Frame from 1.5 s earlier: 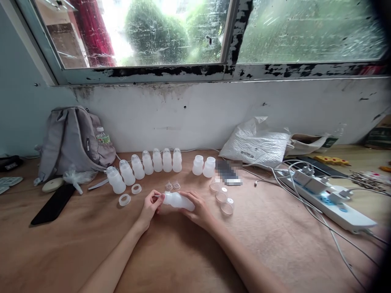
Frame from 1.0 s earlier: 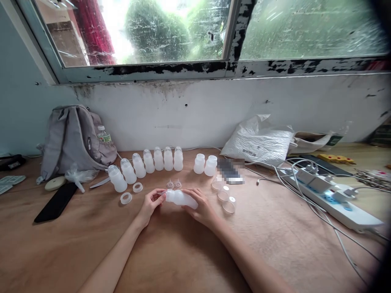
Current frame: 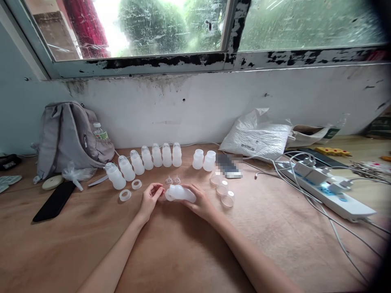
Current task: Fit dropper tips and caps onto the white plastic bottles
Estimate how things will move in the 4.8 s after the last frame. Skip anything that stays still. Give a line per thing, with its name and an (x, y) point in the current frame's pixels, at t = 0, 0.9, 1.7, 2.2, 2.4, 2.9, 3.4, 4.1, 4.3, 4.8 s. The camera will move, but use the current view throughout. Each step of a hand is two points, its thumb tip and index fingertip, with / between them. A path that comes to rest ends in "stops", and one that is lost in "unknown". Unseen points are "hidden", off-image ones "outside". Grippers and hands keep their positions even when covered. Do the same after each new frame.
white plastic bottle: (183, 193) (183, 197) (182, 195) (183, 196) (182, 195) (168, 214) (167, 211) (165, 198) (164, 197) (172, 201)
white screw ring with dropper tip: (169, 194) (168, 195) (169, 193) (169, 192) (169, 191) (158, 197) (156, 199) (161, 181) (164, 180) (181, 189)
clear plastic cap: (228, 199) (228, 199) (228, 199) (228, 199) (228, 199) (228, 199) (228, 199) (228, 199) (225, 196) (210, 183)
left hand: (163, 188)/(163, 187) (168, 194)/(165, 193) (163, 189)/(163, 184) (165, 192)/(163, 183) (161, 187)/(164, 185) (162, 192)/(166, 194) (165, 194)/(164, 196) (161, 188)/(168, 187) (161, 188)/(167, 189) (173, 202)/(173, 193)
right hand: (183, 200)/(180, 187) (184, 201)/(178, 188) (185, 201)/(179, 187) (183, 203)/(179, 188) (183, 202)/(180, 187) (165, 212)/(169, 205) (165, 223)/(167, 204) (191, 190)/(190, 193) (219, 186)/(218, 188) (214, 180)/(213, 179)

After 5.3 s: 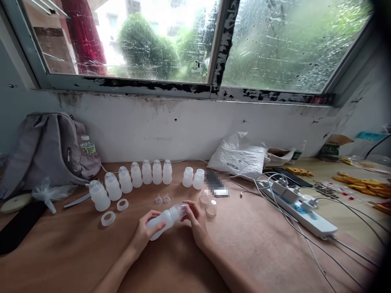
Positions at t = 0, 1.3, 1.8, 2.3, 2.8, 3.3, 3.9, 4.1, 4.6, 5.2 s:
white plastic bottle: (161, 224) (183, 177) (177, 173) stops
white screw ring: (108, 218) (108, 218) (108, 218) (108, 217) (129, 213) (165, 223) (165, 226) (163, 229) (162, 227) (171, 223)
white screw ring with dropper tip: (175, 212) hidden (178, 165) stops
clear dropper tip: (167, 199) (167, 199) (167, 199) (167, 199) (167, 199) (173, 216) (166, 225) (163, 228) (162, 226) (170, 218)
clear plastic cap: (182, 212) hidden (177, 163) stops
left hand: (166, 223)/(164, 218) (149, 212)/(145, 202) (146, 212)/(142, 202) (140, 212)/(133, 200) (151, 219)/(144, 205) (166, 231)/(166, 214) (168, 233)/(165, 220) (166, 237)/(163, 224) (161, 219)/(162, 224) (170, 232)/(170, 220)
right hand: (187, 206)/(183, 204) (184, 174)/(183, 168) (177, 165)/(178, 161) (177, 165)/(176, 160) (168, 202)/(169, 201) (177, 220)/(173, 216) (171, 231)/(166, 217) (176, 226)/(169, 213) (172, 233)/(164, 222) (175, 223)/(177, 222)

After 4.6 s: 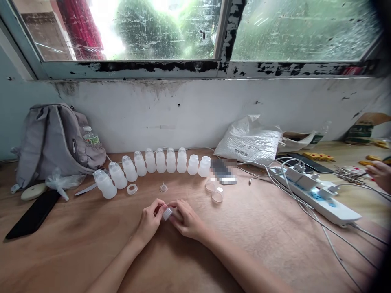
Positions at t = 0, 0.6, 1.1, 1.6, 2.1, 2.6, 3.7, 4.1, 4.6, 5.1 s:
white plastic bottle: (193, 165) (193, 165) (193, 165) (193, 165) (193, 165) (188, 174) (177, 203) (179, 205) stops
white screw ring: (167, 213) (175, 209) (177, 209) (177, 209) (160, 198) (156, 198) (163, 199) (164, 202) stops
clear dropper tip: (167, 212) (174, 204) (175, 204) (174, 206) (156, 196) (153, 196) (157, 198) (158, 201) stops
left hand: (165, 205)/(166, 210) (174, 217)/(174, 207) (174, 220)/(176, 210) (171, 205)/(170, 198) (157, 195)/(158, 195) (153, 194)/(154, 196) (158, 198)/(159, 199) (160, 199)/(160, 202) (160, 200)/(162, 202) (159, 201)/(159, 195)
right hand: (177, 218)/(168, 208) (179, 209)/(181, 208) (180, 209)/(182, 207) (177, 205)/(180, 203) (187, 178)/(190, 164) (192, 174)/(190, 172) (178, 208)/(176, 196) (179, 210)/(177, 197) (180, 212)/(176, 198) (179, 214)/(176, 199)

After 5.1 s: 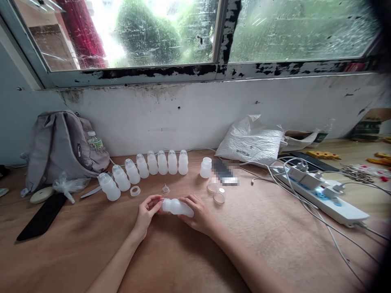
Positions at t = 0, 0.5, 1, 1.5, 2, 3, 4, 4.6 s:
white plastic bottle: (180, 208) (179, 209) (181, 208) (178, 208) (185, 218) (170, 224) (165, 214) (171, 215)
white screw ring: (166, 205) (166, 207) (167, 205) (165, 203) (168, 208) (157, 208) (170, 199) (181, 202)
clear dropper tip: (161, 204) (160, 207) (161, 204) (161, 202) (163, 205) (152, 202) (172, 193) (186, 197)
clear plastic cap: (219, 196) (219, 196) (219, 196) (219, 196) (219, 196) (219, 196) (198, 198) (189, 197)
left hand: (161, 202)/(161, 197) (163, 204)/(162, 197) (164, 206)/(165, 200) (162, 201)/(165, 198) (168, 212)/(169, 201) (161, 202)/(161, 193) (167, 206)/(169, 199) (173, 213)/(174, 205)
right hand: (181, 215)/(178, 200) (181, 216)/(177, 201) (180, 216)/(179, 205) (178, 215)/(176, 199) (184, 204)/(176, 219) (170, 216)/(170, 221) (196, 194)/(198, 192) (192, 198)/(191, 189)

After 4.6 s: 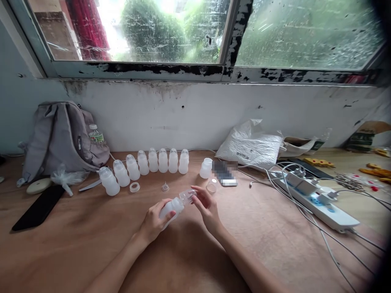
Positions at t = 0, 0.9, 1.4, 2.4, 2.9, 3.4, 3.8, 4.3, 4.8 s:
white plastic bottle: (171, 212) (173, 208) (173, 201) (194, 165) stops
white screw ring: (182, 199) (181, 201) (182, 193) (196, 157) stops
white screw ring: (134, 187) (134, 187) (134, 187) (141, 189) (169, 210) (161, 199) (170, 203) (172, 207) (174, 209)
clear dropper tip: (165, 187) (165, 187) (165, 187) (165, 187) (165, 187) (166, 188) (174, 200) (172, 205) (174, 206)
clear plastic cap: (190, 195) (185, 198) (186, 190) (196, 154) stops
left hand: (174, 210)/(174, 203) (177, 211)/(175, 202) (168, 206)/(167, 192) (153, 196)/(149, 187) (173, 215)/(174, 210) (164, 202)/(160, 196) (171, 208)/(169, 198) (173, 211)/(170, 201) (176, 211)/(174, 207)
right hand: (194, 196)/(192, 188) (186, 199)/(184, 193) (187, 192)/(184, 185) (197, 156)/(195, 152) (198, 157)/(196, 149) (168, 189)/(167, 185) (176, 205)/(174, 200) (183, 200)/(177, 193) (179, 198)/(177, 202)

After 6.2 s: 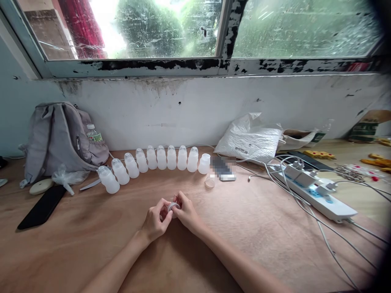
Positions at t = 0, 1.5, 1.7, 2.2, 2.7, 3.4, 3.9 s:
white plastic bottle: (204, 164) (204, 164) (204, 164) (189, 188) (175, 200) (172, 209) (171, 208)
white screw ring: (173, 208) (162, 202) (162, 204) (166, 196) (163, 197) (160, 204) (160, 203)
clear dropper tip: (173, 205) (159, 202) (159, 204) (159, 197) hidden hidden hidden
left hand: (172, 213)/(172, 210) (163, 201)/(164, 197) (164, 203)/(164, 200) (164, 199)/(164, 195) (161, 194)/(162, 197) (160, 194)/(159, 206) (160, 195)/(157, 205)
right hand: (176, 208)/(176, 204) (200, 172)/(202, 161) (202, 165)/(205, 160) (185, 191)/(189, 181) (171, 205)/(169, 189) (169, 216)/(168, 200) (168, 214)/(171, 203)

